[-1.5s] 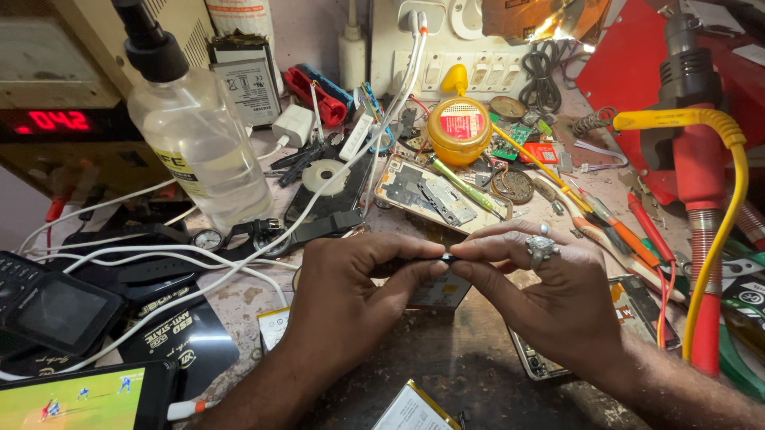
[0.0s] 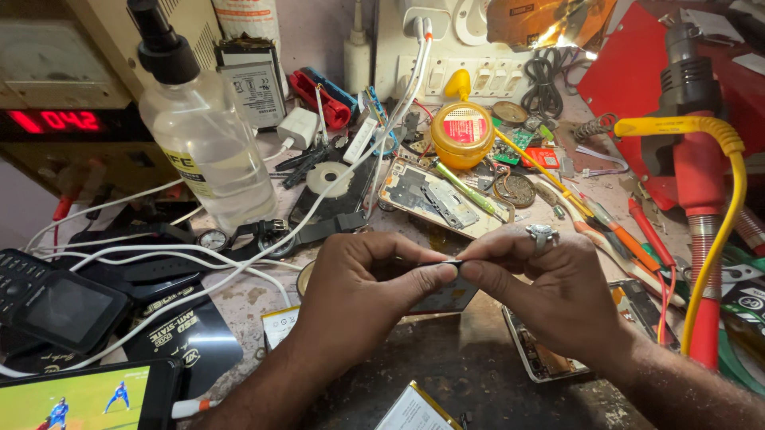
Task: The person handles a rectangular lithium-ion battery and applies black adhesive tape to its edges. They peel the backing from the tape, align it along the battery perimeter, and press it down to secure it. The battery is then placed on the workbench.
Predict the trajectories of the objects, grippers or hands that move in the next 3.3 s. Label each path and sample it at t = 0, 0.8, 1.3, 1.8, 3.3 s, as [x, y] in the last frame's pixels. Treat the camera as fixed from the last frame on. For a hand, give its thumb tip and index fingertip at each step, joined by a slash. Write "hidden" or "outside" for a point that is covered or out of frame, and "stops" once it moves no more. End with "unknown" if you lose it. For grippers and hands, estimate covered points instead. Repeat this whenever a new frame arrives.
lithium-ion battery with black tape: [442, 293] [412, 240] [445, 260] [429, 262] [446, 311]
left hand: [445, 275]/[443, 269] [426, 274]/[440, 240] [428, 260]/[441, 224] [445, 282]/[443, 247] [451, 276]/[454, 288]
right hand: [473, 275]/[465, 265] [513, 237]/[467, 244] [490, 253]/[477, 271] [493, 246]/[483, 218] [469, 279]/[475, 269]

